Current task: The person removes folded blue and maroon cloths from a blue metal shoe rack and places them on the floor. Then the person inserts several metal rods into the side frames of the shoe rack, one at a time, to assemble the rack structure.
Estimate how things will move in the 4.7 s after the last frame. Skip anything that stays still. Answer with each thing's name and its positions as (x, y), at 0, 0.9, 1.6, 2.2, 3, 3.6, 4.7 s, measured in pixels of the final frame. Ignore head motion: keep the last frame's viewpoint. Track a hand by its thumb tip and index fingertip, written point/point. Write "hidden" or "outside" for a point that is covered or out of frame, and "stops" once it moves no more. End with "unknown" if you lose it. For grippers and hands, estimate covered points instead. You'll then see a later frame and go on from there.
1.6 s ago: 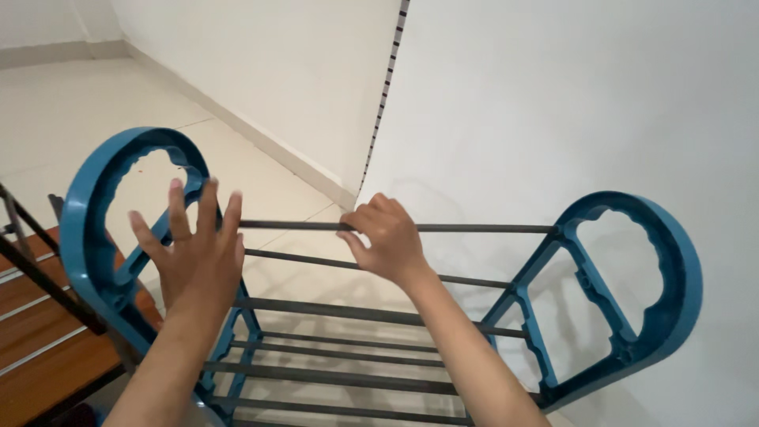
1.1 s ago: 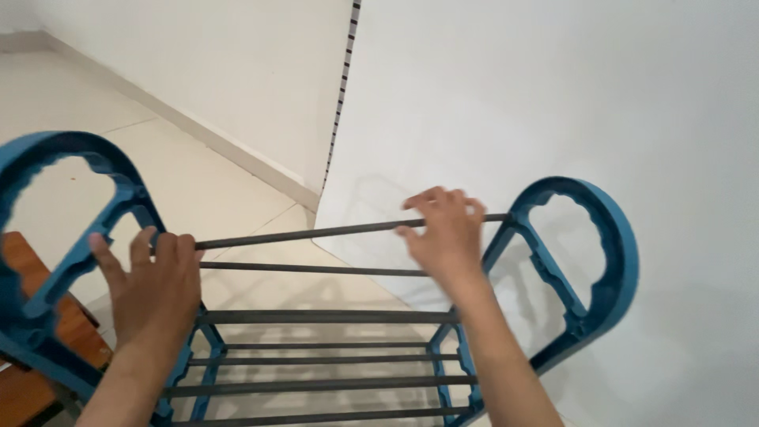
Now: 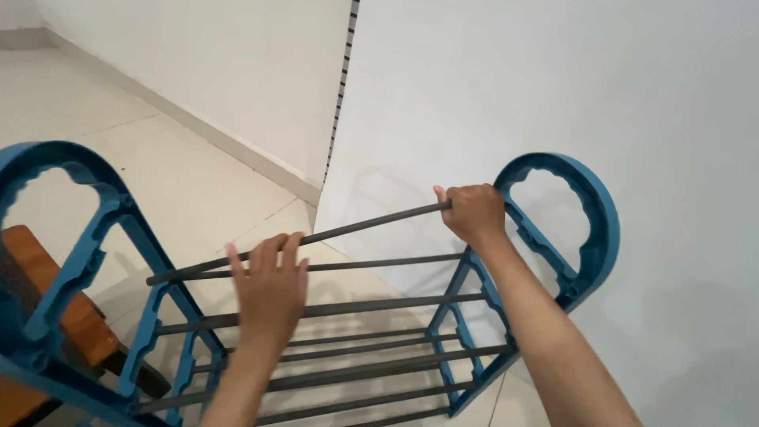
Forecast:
dark gray metal rod: (326, 235) (318, 243) (312, 247) (308, 245) (297, 255) (314, 279) (283, 235)
left hand: (301, 262)/(294, 234) (296, 258)/(317, 241) (294, 259)/(310, 245) (314, 249)/(305, 243) (289, 253)/(290, 254) (326, 288)/(332, 264) (145, 386)/(87, 359)
right hand: (435, 189)/(455, 212) (448, 198)/(456, 199) (440, 201)/(454, 215) (454, 221)/(463, 227) (433, 211)/(444, 214) (412, 239)/(422, 246) (347, 285)/(346, 273)

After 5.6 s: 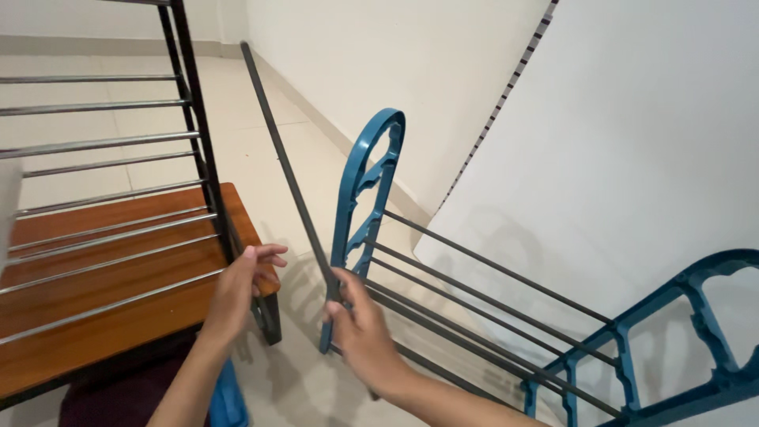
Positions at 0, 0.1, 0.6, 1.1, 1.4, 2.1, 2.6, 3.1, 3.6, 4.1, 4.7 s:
dark gray metal rod: (311, 231) (295, 243) (268, 272) (273, 261) (270, 255) (255, 257) (250, 249) (247, 237) stops
left hand: (254, 249)/(284, 252) (254, 254)/(279, 257) (270, 274)/(275, 277) (260, 292)/(256, 276) (260, 306)/(249, 276) (263, 310)/(257, 283) (265, 311)/(259, 282) (282, 332)/(275, 289) (284, 328)/(278, 288) (327, 301)/(332, 277) (328, 269)/(320, 249)
right hand: (330, 304)/(329, 271) (310, 305)/(310, 273) (293, 353)/(294, 338) (305, 355)/(308, 365) (299, 334)/(304, 345) (288, 330)/(281, 312) (286, 329)/(278, 305) (292, 335)/(278, 313) (347, 339)/(330, 332) (364, 293)/(362, 278) (336, 281)/(339, 272)

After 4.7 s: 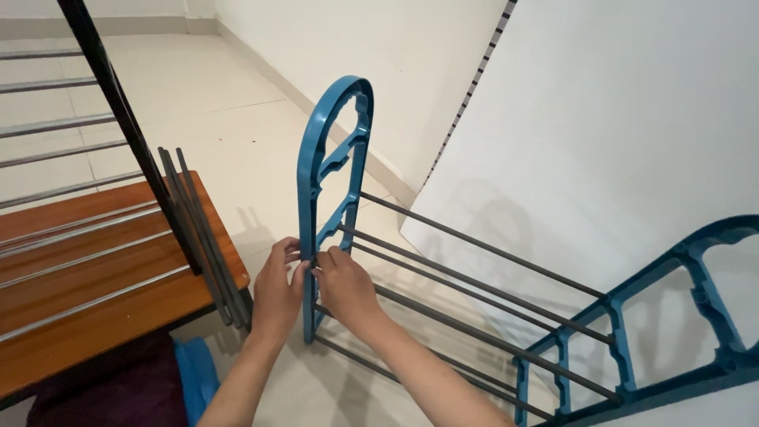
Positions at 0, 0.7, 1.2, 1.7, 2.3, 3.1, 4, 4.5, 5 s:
dark gray metal rod: (455, 324) (453, 325) (456, 323) (458, 333) (442, 332) (426, 309) (424, 301) stops
left hand: (306, 263)/(296, 241) (306, 265)/(302, 243) (307, 264)/(303, 244) (288, 262)/(294, 255) (319, 309)/(329, 289) (296, 269)/(299, 257) (412, 318)/(436, 305) stops
right hand: (316, 274)/(319, 264) (311, 268)/(322, 268) (309, 279)/(322, 271) (325, 297)/(331, 291) (366, 317)/(371, 310) (494, 359)/(503, 345) (501, 350)/(505, 341) stops

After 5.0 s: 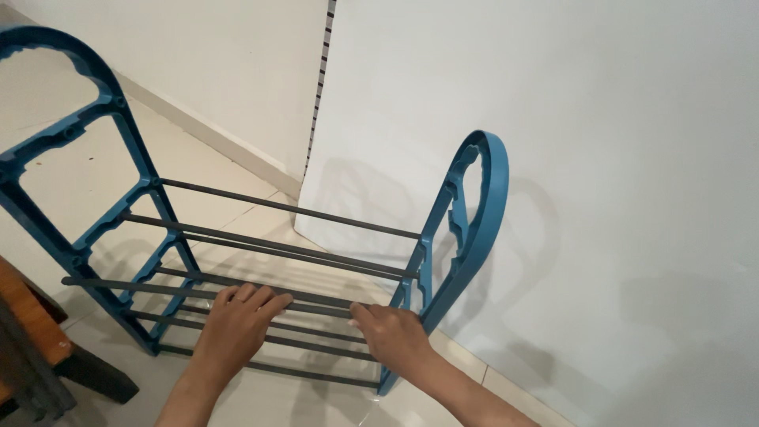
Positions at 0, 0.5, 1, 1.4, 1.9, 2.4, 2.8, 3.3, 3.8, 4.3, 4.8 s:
left hand: (261, 316)/(287, 295) (261, 315)/(285, 298) (265, 313)/(285, 299) (260, 309)/(280, 297) (259, 308)/(279, 294) (274, 304)/(277, 309) (275, 302)/(277, 300) (280, 306)/(282, 298) (269, 311)/(284, 296) (267, 314)/(284, 300) (307, 318)/(310, 301)
right hand: (352, 322)/(356, 310) (349, 319)/(356, 313) (346, 316)/(356, 321) (352, 319)/(360, 314) (354, 321)/(363, 320) (350, 317)/(360, 326) (363, 320)/(353, 303) (360, 316)/(354, 302) (355, 324)/(350, 308) (352, 323)/(349, 316) (427, 340)/(421, 335)

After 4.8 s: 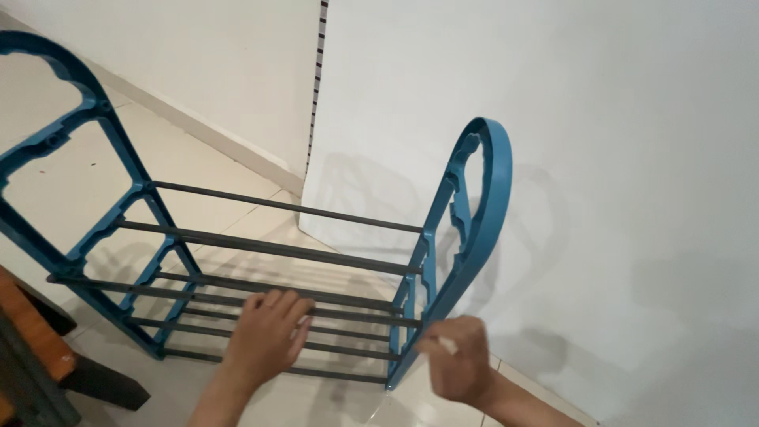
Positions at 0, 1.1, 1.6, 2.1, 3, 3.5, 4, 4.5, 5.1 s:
dark gray metal rod: (237, 302) (239, 309) (231, 321) (286, 320) (77, 407) (100, 378) (56, 344) (13, 314) outside
left hand: (306, 322)/(308, 305) (417, 337)/(399, 324) (382, 311)/(355, 313) (317, 279)/(327, 275) outside (54, 351)/(13, 316) (70, 374)/(60, 334) (84, 376)/(60, 344) (63, 380)/(51, 343)
right hand: (427, 343)/(420, 338) (436, 312)/(434, 307) (435, 311)/(434, 306) (435, 328)/(471, 289) outside outside (148, 420)/(159, 423) (115, 370)/(127, 381) (67, 379)/(57, 354)

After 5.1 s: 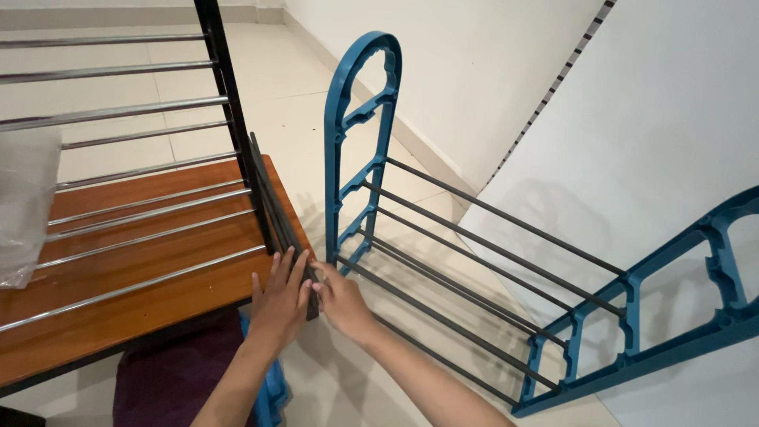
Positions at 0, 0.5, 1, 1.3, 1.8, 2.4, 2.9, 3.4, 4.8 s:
left hand: (307, 283)/(303, 253) (308, 283)/(307, 255) (308, 282)/(301, 255) (306, 281)/(302, 255) (311, 281)/(303, 255) (359, 290)/(364, 263) (381, 266)/(390, 241) (379, 243)/(385, 209) (342, 263)/(348, 226)
right hand: (315, 284)/(310, 263) (317, 286)/(309, 261) (332, 297)/(312, 272) (328, 317)/(314, 283) (334, 315)/(317, 281) (448, 272)/(441, 239) (484, 258)/(463, 232) (493, 277)/(474, 254) (362, 220)/(365, 215)

